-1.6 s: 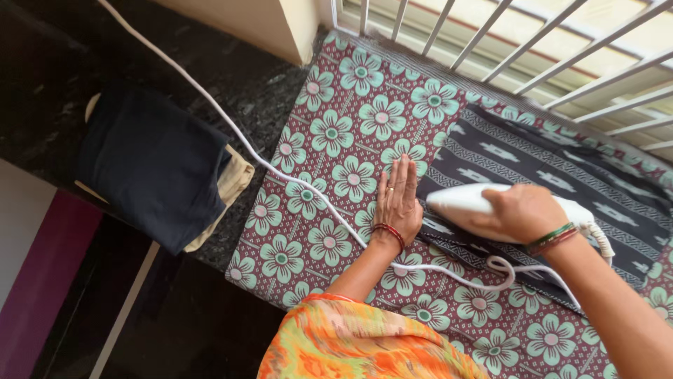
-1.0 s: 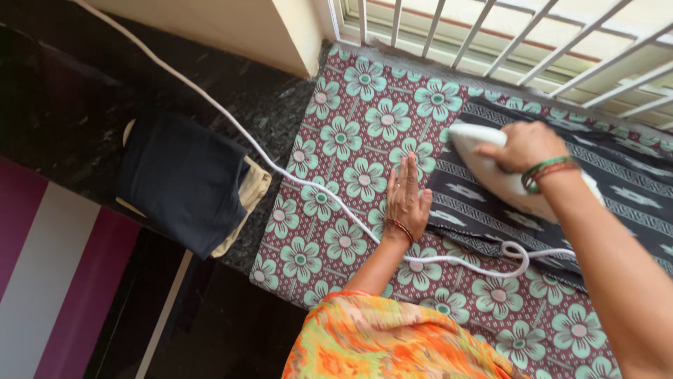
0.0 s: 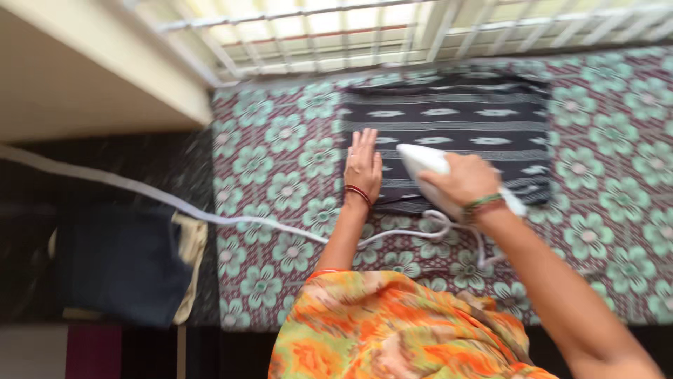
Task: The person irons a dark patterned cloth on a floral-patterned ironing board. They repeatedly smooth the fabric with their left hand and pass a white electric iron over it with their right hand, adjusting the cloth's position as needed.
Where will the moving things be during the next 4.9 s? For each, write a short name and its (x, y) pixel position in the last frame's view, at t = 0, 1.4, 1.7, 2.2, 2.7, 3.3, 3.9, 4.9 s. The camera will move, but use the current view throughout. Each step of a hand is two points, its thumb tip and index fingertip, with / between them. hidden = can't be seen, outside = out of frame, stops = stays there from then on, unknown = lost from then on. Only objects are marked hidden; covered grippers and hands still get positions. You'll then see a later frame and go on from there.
white electric iron: (454, 184) (598, 204) (507, 165) (568, 138) (476, 164) (480, 151) (476, 128) (447, 133)
left hand: (378, 155)/(373, 131) (394, 150)/(385, 124) (393, 152)/(383, 125) (395, 154)/(386, 125) (401, 121)/(397, 92) (386, 106)/(378, 78) (374, 105)/(372, 78) (361, 108)/(362, 83)
right hand: (424, 175)/(451, 169) (585, 173)/(613, 180) (490, 138)/(518, 137) (555, 106)/(595, 111) (459, 141)/(484, 137) (456, 144)/(474, 130) (454, 123)/(473, 112) (417, 136)/(437, 120)

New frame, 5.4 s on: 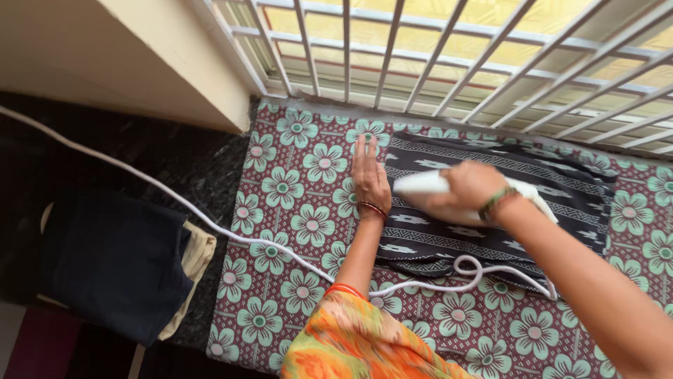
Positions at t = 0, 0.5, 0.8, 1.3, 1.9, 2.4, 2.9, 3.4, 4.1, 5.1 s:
white electric iron: (463, 198) (447, 164) (460, 193) (542, 213) (609, 227) outside (670, 374) (599, 355) (597, 354) outside
dark patterned cloth: (494, 216) (494, 216) (494, 216) (494, 216) (494, 216) (494, 216) (494, 216) (523, 224) (540, 223) (636, 275)
left hand: (377, 163)/(373, 135) (384, 161)/(370, 134) (391, 163)/(388, 136) (393, 163)/(392, 137) (389, 159)/(388, 134) (393, 162)/(391, 139) (590, 280)/(597, 253) (585, 249)/(578, 240) (607, 220)/(600, 170) (521, 244)/(510, 207)
right hand: (430, 202)/(446, 183) (417, 141)/(446, 136) (444, 165)/(467, 164) (531, 183)/(564, 188) (608, 187)/(640, 204) outside outside outside outside/(603, 371) outside

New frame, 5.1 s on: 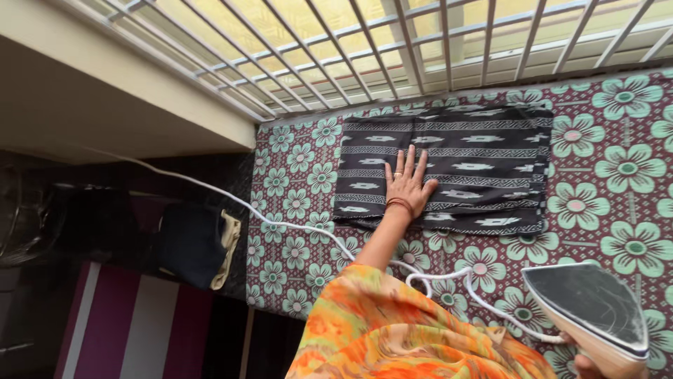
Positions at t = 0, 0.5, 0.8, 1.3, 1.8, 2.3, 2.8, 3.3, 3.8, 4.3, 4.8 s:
white electric iron: (589, 313) (567, 296) (560, 274) (576, 295) (583, 290) (553, 282) (548, 277) (563, 275) (561, 284) (576, 281) (589, 282)
dark patterned cloth: (444, 168) (444, 168) (444, 168) (451, 163) (439, 157) (424, 154) stops
left hand: (443, 178)/(426, 146) (484, 242)/(492, 202) (390, 179)/(391, 169) (353, 181)/(337, 172) (335, 185)/(320, 176) (492, 218)/(501, 165) (468, 216)/(476, 184) (468, 215)/(478, 189) (468, 218)/(480, 192) (435, 206)/(440, 179) (344, 189)/(332, 173)
right hand: (580, 315)/(608, 296) (554, 327)/(577, 287) (552, 310)/(576, 283) (550, 299)/(573, 286) (546, 310)/(562, 299) (534, 317)/(560, 313) (541, 315)/(551, 297) (554, 313)/(563, 294) (553, 321)/(565, 305) (568, 318)/(598, 299) (584, 307)/(662, 314)

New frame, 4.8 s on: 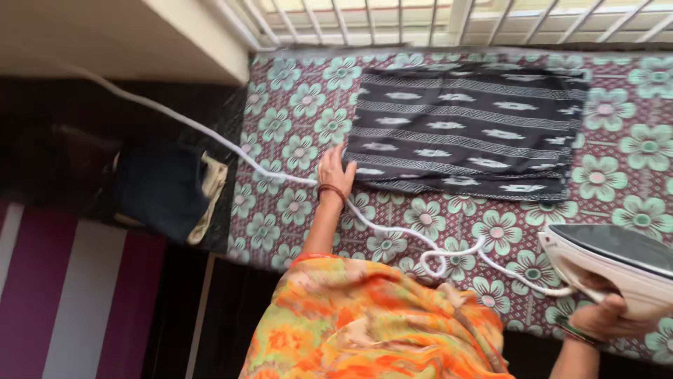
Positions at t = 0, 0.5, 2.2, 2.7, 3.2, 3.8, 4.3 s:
white electric iron: (610, 268) (598, 246) hidden (452, 158) (476, 183) (539, 199) (503, 163)
dark patterned cloth: (465, 132) (465, 132) (452, 129) (466, 114) (459, 120) (461, 112) (461, 112)
left hand: (354, 165)/(340, 146) (372, 178)/(360, 147) (369, 155)/(352, 149) (365, 150)/(358, 149) (359, 148)/(352, 146) (356, 168)/(348, 152) (390, 160)/(374, 132)
right hand: (610, 295)/outside (597, 275)/(628, 259) unknown

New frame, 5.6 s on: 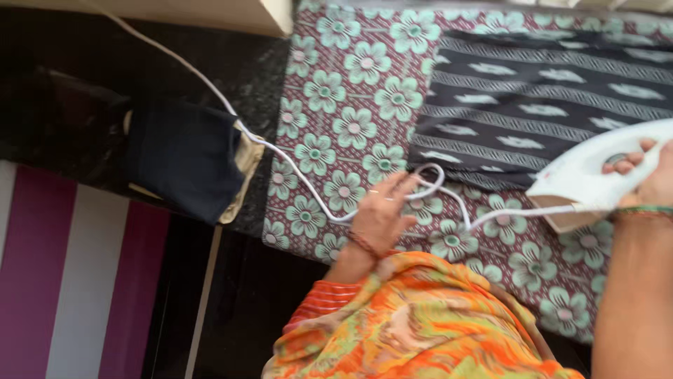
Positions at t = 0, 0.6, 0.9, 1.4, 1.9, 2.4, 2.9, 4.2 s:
white electric iron: (605, 177) (601, 189) (608, 184) (608, 188) (612, 189) (583, 186) (550, 208) (514, 185)
white power cord: (352, 216) (362, 217) (360, 218) (357, 202) (350, 217) (367, 230) (341, 196) (341, 196)
left hand: (412, 223)/(414, 179) (429, 201)/(425, 166) (396, 196)/(391, 175) (373, 194)/(376, 194) (367, 218)/(374, 219) (442, 235)/(438, 231) (427, 168)/(416, 141) (410, 163)/(402, 162)
right hand: outside/(646, 143) outside/(647, 160) outside/(650, 156) (670, 158)/(658, 156) outside/(648, 157) (609, 148)/(587, 156) (531, 188)/(526, 191) (473, 197)/(493, 179)

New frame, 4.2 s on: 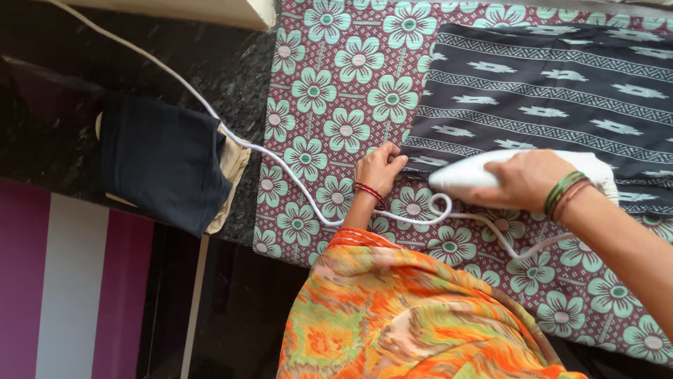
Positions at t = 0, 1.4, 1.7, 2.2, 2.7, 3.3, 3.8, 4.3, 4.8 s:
white electric iron: (515, 181) (553, 135) (581, 95) (598, 105) (558, 153) (568, 109) (547, 115) (545, 79) (513, 113)
dark patterned cloth: (547, 114) (532, 94) stops
left hand: (404, 158)/(395, 156) (463, 120)/(462, 80) (447, 108)/(445, 70) (426, 101)/(416, 69) (434, 101)/(421, 65) (427, 98)/(416, 63) (445, 141)/(413, 98) (443, 142)/(398, 96) (414, 141)/(383, 93)
right hand: (473, 194)/(492, 174) (519, 112)/(543, 110) (570, 54)/(603, 64) (587, 58)/(616, 73) (524, 145)/(552, 132) (538, 101)/(558, 87) (515, 115)/(537, 90) (510, 75)/(530, 59) (484, 118)/(506, 87)

